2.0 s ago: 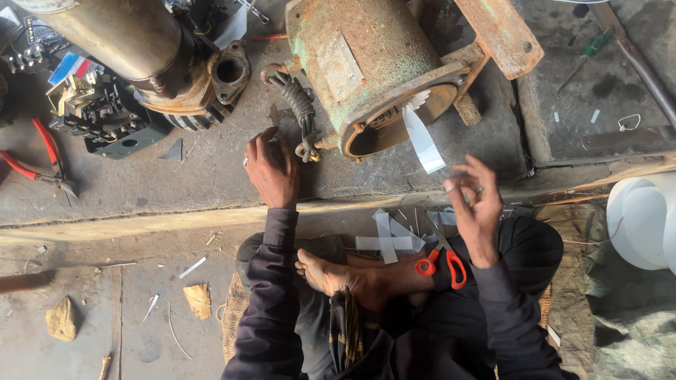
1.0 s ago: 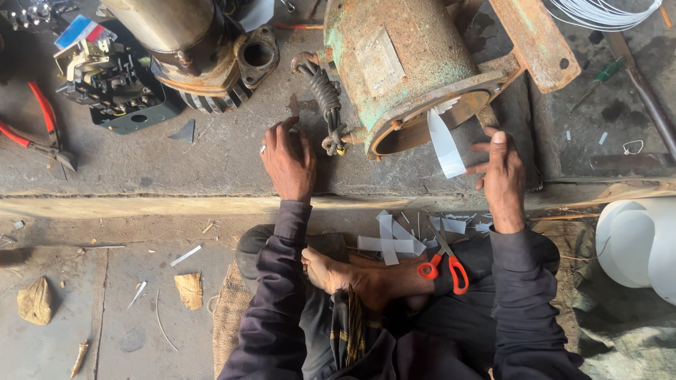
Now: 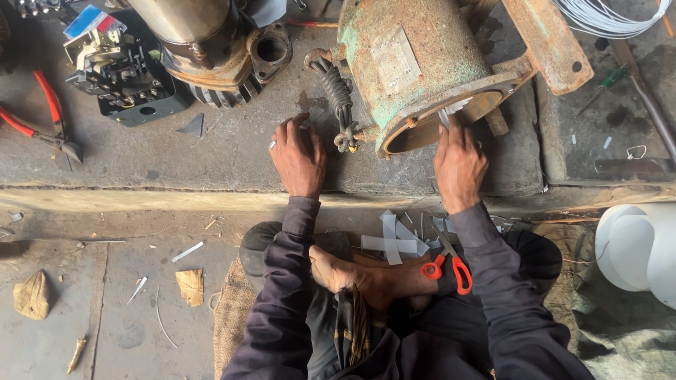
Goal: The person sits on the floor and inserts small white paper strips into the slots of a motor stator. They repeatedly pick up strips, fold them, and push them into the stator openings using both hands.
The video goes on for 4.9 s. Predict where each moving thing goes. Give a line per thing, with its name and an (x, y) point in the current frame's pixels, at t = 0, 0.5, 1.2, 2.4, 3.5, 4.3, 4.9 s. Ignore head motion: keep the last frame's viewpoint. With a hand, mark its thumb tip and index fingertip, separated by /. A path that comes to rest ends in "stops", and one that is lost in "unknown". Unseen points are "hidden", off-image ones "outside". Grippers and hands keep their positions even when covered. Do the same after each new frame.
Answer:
white paper strip: (444, 119) (447, 125) (449, 132) (444, 123) stops
right hand: (442, 129)/(451, 118) (451, 143)/(458, 129) (458, 153)/(459, 138) (450, 128)/(463, 127) (450, 119)/(461, 124) stops

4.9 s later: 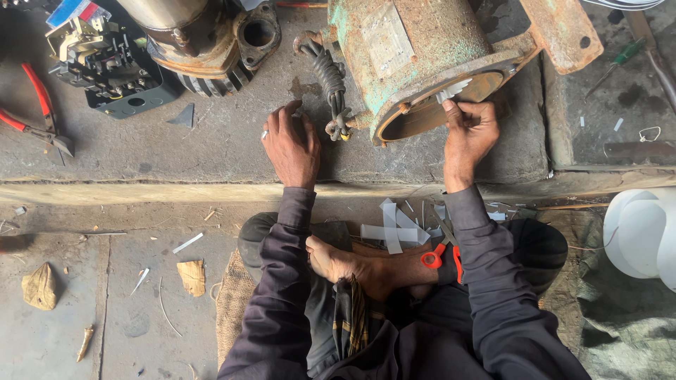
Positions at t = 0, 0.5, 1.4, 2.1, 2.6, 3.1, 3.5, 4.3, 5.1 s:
white paper strip: (391, 227) (388, 226) (384, 225) (408, 253) (402, 245) (407, 256) hidden hidden hidden
right hand: (445, 94)/(459, 101) (447, 178)/(453, 175) (385, 218)/(389, 214) (456, 239)/(463, 238) (395, 249)/(397, 240) (403, 254)/(408, 253) (354, 265)/(351, 262) (363, 237)/(369, 240) (377, 236)/(378, 239)

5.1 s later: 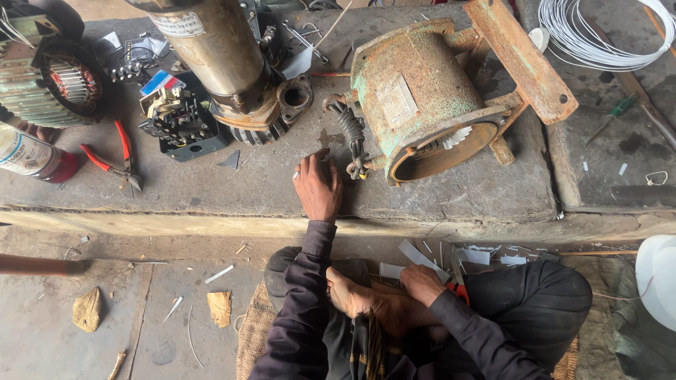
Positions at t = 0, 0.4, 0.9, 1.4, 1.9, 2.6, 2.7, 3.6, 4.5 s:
white paper strip: hidden hidden hidden (420, 306) (406, 255) (416, 269) (417, 273) (407, 272) (408, 274)
left hand: (332, 160)/(325, 148) (332, 159)/(325, 148) (333, 160)/(325, 148) (333, 161)/(326, 148) (384, 258)/(382, 236) (406, 281)/(402, 256) (404, 276)/(400, 253) (391, 265)/(398, 255) (391, 276)/(393, 261)
right hand: (402, 272)/(403, 276) (397, 272)/(400, 277) (406, 282)/(401, 283) (411, 300)/(401, 301) (409, 244)/(405, 238) (414, 276)/(413, 251) (408, 289)/(410, 253) (414, 276)/(405, 254) (399, 290)/(398, 271)

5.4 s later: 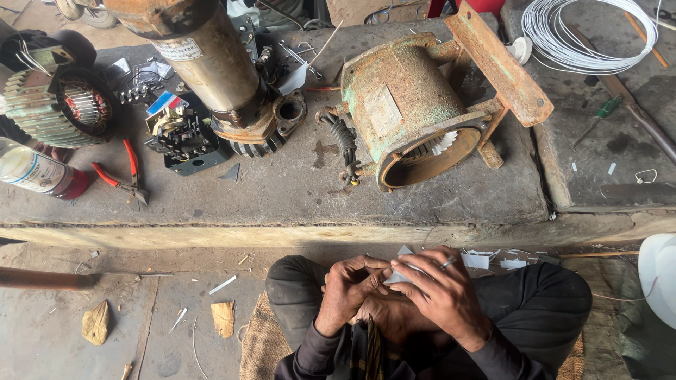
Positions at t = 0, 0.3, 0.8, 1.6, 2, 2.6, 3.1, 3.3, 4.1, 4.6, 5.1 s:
white paper strip: (400, 275) (401, 278) (403, 277) (410, 276) (404, 273) (404, 272) (404, 271) (405, 270) (404, 270) (404, 269) (416, 275)
left hand: (387, 275)/(390, 266) (388, 277)/(393, 268) (387, 282)/(393, 275) (393, 283)/(395, 266) (392, 276)/(390, 261) (390, 275)/(391, 265) (391, 278)/(391, 267) (391, 281)/(392, 266) (394, 287)/(399, 267) (387, 287)/(396, 262) (401, 281)/(399, 270)
right hand: (394, 288)/(395, 262) (397, 286)/(400, 268) (397, 288)/(404, 275) (401, 281)/(408, 270) (398, 284)/(403, 264) (396, 284)/(392, 262) (400, 285)/(393, 267) (399, 289)/(393, 269) (399, 292)/(393, 277) (411, 280)/(408, 267) (409, 285)/(410, 260)

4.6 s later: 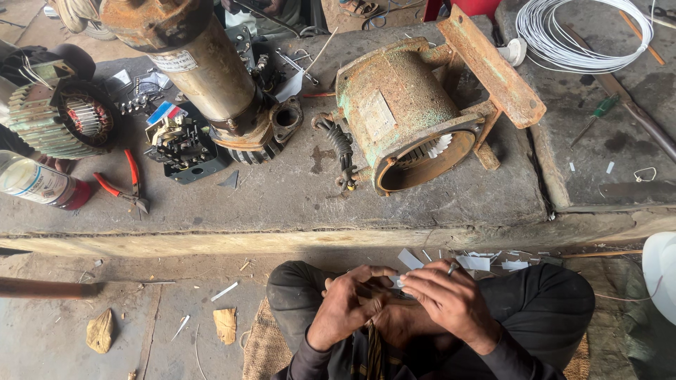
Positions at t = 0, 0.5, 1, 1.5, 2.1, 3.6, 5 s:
white paper strip: (400, 281) (413, 286) (412, 288) (404, 282) (403, 285) (416, 288) (456, 191)
left hand: (383, 299)/(392, 274) (397, 294)/(395, 282) (397, 289)/(393, 278) (392, 284)/(388, 270) (390, 288)/(391, 278) (387, 291)/(386, 281) (326, 187)/(321, 181)
right hand: (407, 291)/(404, 279) (405, 297)/(406, 272) (405, 294)/(404, 274) (405, 291)/(404, 274) (402, 294)/(399, 281) (405, 296)/(406, 277) (437, 170)/(443, 167)

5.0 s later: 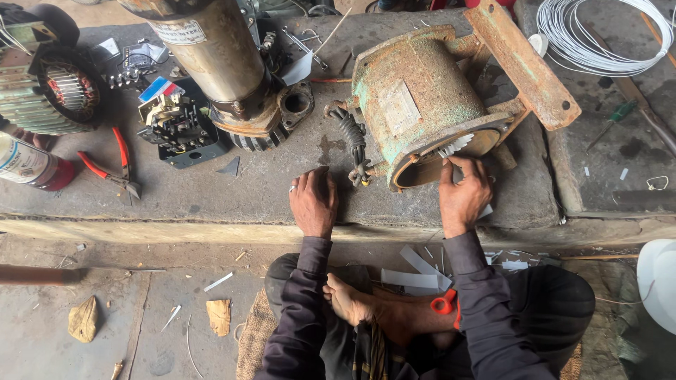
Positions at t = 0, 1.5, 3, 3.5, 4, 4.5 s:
white paper strip: (465, 185) (447, 165) (449, 165) (452, 174) stops
right hand: (447, 162)/(453, 159) (435, 167)/(457, 146) (448, 173)/(454, 168) (463, 189)/(462, 181) (461, 192)/(461, 188) (457, 190)/(459, 188)

